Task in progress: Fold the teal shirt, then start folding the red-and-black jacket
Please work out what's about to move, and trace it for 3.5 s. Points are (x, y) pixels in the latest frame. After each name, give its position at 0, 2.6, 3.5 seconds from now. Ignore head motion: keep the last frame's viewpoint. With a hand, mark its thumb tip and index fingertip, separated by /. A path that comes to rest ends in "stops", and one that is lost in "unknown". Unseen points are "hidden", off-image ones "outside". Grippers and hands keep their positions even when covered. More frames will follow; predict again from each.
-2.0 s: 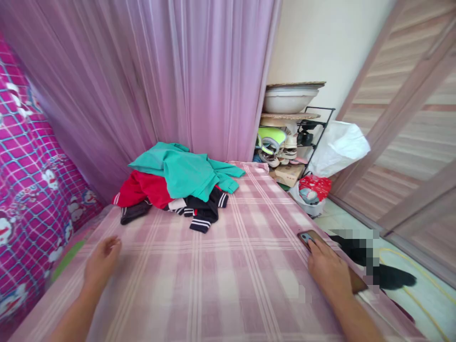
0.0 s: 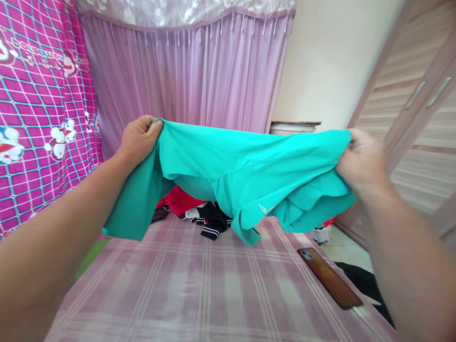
teal shirt: (239, 176) (216, 260) (227, 259)
right hand: (329, 141)/(325, 142) (282, 238)/(283, 231) (232, 229)/(229, 220)

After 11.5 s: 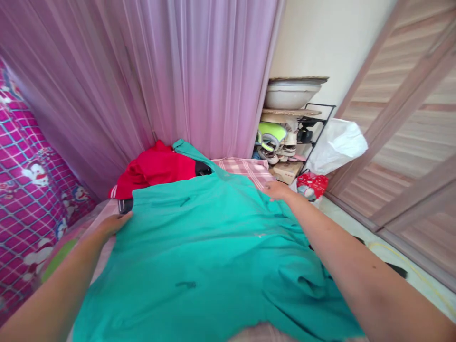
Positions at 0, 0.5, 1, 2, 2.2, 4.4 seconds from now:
teal shirt: (214, 249) (205, 246) (197, 231) (207, 226) (201, 222) (205, 229)
right hand: (259, 193)/(264, 192) (249, 195)/(253, 196) (252, 180)/(251, 178) (318, 223)/(319, 225) (339, 178)/(337, 184) (309, 193)/(309, 199)

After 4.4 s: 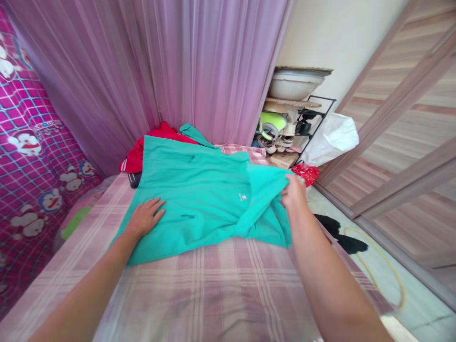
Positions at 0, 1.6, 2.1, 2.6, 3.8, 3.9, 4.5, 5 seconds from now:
teal shirt: (205, 198) (209, 194) (208, 206) (208, 206) (209, 210) (207, 211) (210, 209) (211, 206)
left hand: (163, 211)/(165, 202) (141, 243)/(145, 239) (155, 247)/(151, 248) unknown

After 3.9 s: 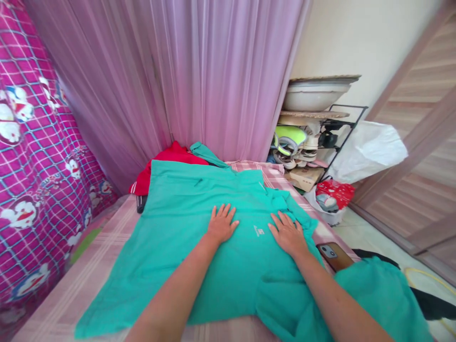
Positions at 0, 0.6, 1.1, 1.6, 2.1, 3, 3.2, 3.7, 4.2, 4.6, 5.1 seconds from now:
teal shirt: (217, 242) (220, 241) (222, 236) (223, 233) (221, 232) (224, 235) (220, 235) (219, 234) (216, 234) (212, 236) (208, 236)
left hand: (240, 222)/(238, 209) (192, 199)/(195, 186) (200, 191)/(194, 179) (204, 193)/(197, 178) (206, 192)/(198, 178) (156, 231)/(153, 222) (144, 233)/(137, 233) (139, 234)/(133, 237) (132, 239)/(127, 235) (157, 251)/(156, 235) (191, 280)/(191, 250)
right hand: (271, 225)/(272, 215) (271, 226)/(271, 215) (271, 223)/(270, 213) (255, 191)/(260, 186) (262, 195)/(263, 191) (268, 229)/(269, 219) (274, 236)/(274, 225) (272, 238)/(271, 228) (268, 240)/(269, 229) (253, 246)/(256, 230) (230, 264)/(230, 241)

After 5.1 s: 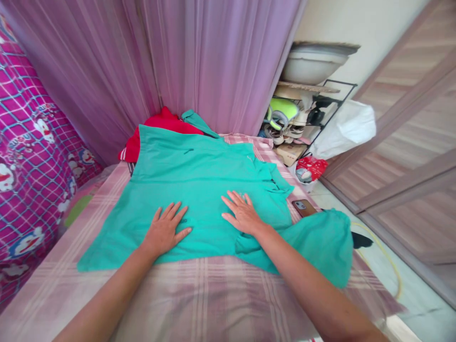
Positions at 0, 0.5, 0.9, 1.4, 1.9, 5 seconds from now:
teal shirt: (203, 196) (203, 196) (205, 195) (205, 195) (209, 193) (208, 186)
left hand: (189, 228)/(188, 208) (189, 227)/(188, 207) (190, 227)/(188, 207) (223, 224)/(220, 210) (163, 233)/(158, 215) unknown
right hand: (223, 215)/(222, 200) (257, 198)/(257, 188) (247, 198)/(249, 187) (230, 218)/(228, 205) (231, 219)/(228, 207) (258, 127)/(260, 122)

